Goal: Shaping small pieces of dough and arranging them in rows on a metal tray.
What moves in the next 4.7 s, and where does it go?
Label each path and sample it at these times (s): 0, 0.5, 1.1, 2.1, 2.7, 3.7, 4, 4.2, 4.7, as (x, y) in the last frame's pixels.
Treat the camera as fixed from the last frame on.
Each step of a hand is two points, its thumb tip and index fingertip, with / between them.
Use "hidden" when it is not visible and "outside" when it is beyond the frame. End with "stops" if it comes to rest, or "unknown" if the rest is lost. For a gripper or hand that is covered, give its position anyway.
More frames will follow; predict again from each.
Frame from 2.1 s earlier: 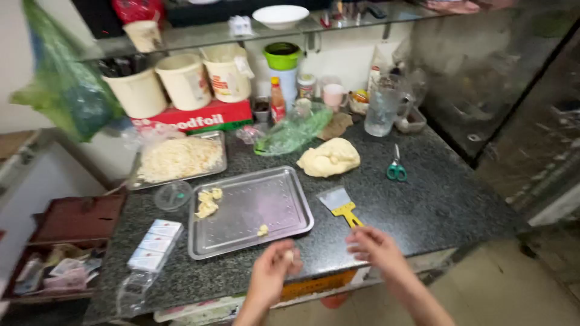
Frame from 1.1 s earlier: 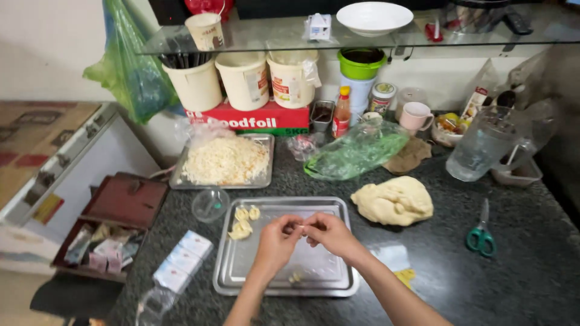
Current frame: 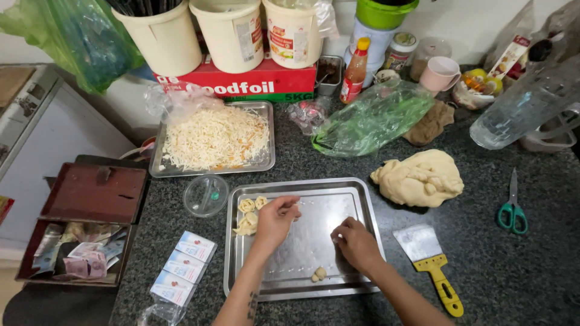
tiny dough piece: (295, 207) (324, 200) (330, 195) (335, 194) (341, 197) stops
left hand: (296, 210)/(298, 201) (320, 203)/(326, 198) (329, 199)/(332, 191) (332, 198)/(338, 194) (340, 203)/(344, 197) (336, 203)/(342, 201) (338, 206)/(343, 204) (343, 206)/(340, 199) (339, 206)/(344, 204)
right hand: (338, 239)/(335, 240) (327, 195)/(317, 197) (331, 199)/(329, 188) (340, 193)/(335, 190) (342, 195)/(339, 189) (342, 196)/(339, 192) (346, 195)/(340, 191) (344, 197)/(342, 187) (343, 200)/(340, 193)

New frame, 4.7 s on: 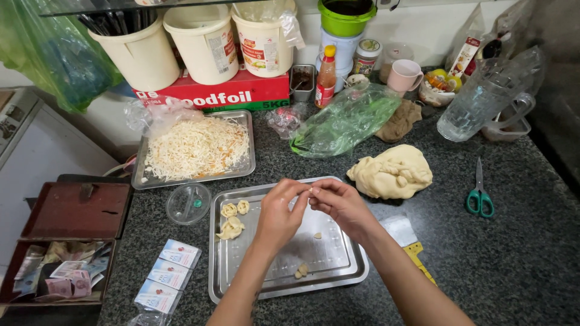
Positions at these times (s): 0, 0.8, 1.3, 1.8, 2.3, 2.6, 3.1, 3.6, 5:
left hand: (308, 193)/(312, 191) (309, 196)/(311, 193) (309, 195)/(311, 195) (311, 197)/(313, 194) (309, 197)/(314, 193) (309, 192)/(312, 190) (308, 186)/(309, 183) (303, 185)/(302, 184) (306, 189)/(308, 188)
right hand: (314, 190)/(311, 185) (314, 191)/(312, 186) (314, 191)/(310, 187) (314, 191)/(311, 185) (315, 191)/(313, 186) (313, 187)/(312, 180) (313, 181)/(311, 176) (308, 179)/(304, 177) (315, 183)/(311, 182)

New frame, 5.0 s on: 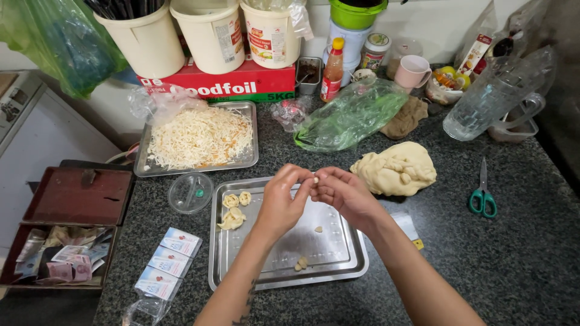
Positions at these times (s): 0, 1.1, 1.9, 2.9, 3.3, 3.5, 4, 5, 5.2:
tiny dough piece: (315, 180) (317, 183) (314, 192) (349, 196) (349, 176) (342, 173) stops
left hand: (311, 181)/(314, 180) (313, 184)/(316, 179) (306, 191)/(314, 189) (362, 193)/(363, 188) (359, 171)/(357, 168) (351, 168)/(350, 166) (348, 165)/(348, 160) (350, 168)/(351, 160) (341, 181)/(340, 181)
right hand: (320, 175)/(316, 174) (323, 181)/(319, 178) (317, 189)/(314, 184) (360, 190)/(355, 185) (398, 181)/(394, 185) (399, 189)/(399, 190) (394, 196)/(394, 192) (416, 177)/(419, 175) (402, 178)/(401, 174)

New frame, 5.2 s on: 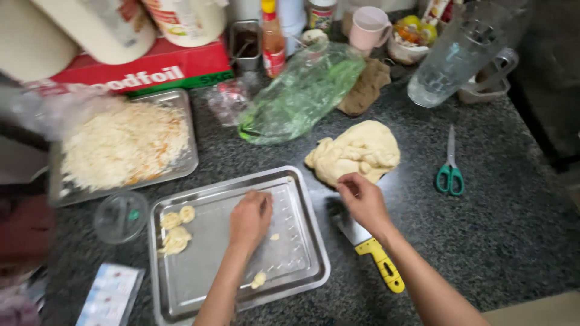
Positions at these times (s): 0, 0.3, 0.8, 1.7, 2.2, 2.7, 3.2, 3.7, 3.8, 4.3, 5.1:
tiny dough piece: (275, 237) (275, 226) (277, 203) (293, 198) (293, 196) (292, 194) (293, 195) (292, 195) (293, 194) (293, 188) (293, 193)
left hand: (269, 204)/(270, 201) (270, 246)/(270, 245) (267, 235)/(273, 222) (290, 228)/(293, 220) (284, 231)/(294, 223) (284, 229)/(288, 224) (286, 232)/(291, 228) (287, 229)/(292, 227) (291, 233)/(295, 228) (291, 234)/(290, 226) (295, 235)/(293, 229)
right hand: (339, 188)/(339, 182) (299, 213)/(300, 208) (277, 227)/(275, 219) (296, 217)/(293, 211) (296, 217)/(291, 210) (294, 217)/(290, 207) (297, 211)/(291, 207) (294, 216)/(292, 208) (292, 216)/(291, 207) stops

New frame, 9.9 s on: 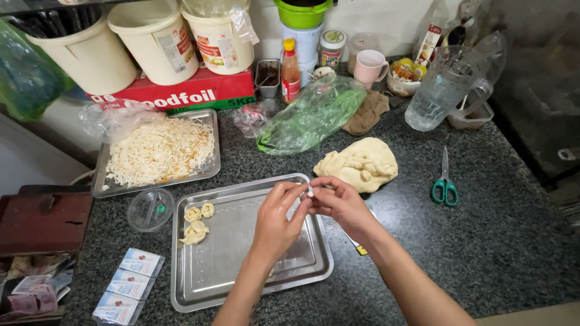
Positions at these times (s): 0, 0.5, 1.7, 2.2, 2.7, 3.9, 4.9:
tiny dough piece: (310, 193) (301, 197) (296, 181) stops
small lumpy dough scrap: (270, 270) (270, 270) (270, 270) (270, 270) (272, 241) (293, 203) (277, 229)
left hand: (309, 202)/(311, 189) (302, 198)/(301, 192) (294, 179)/(295, 177) (264, 216)/(266, 216) (271, 250)/(273, 236) (288, 203)/(290, 194) (273, 231)/(278, 230)
right hand: (314, 190)/(309, 182) (304, 193)/(302, 186) (313, 192)/(311, 194) (306, 192)/(305, 196) (286, 226)/(286, 224) (293, 204)/(293, 202) (311, 195)/(308, 195)

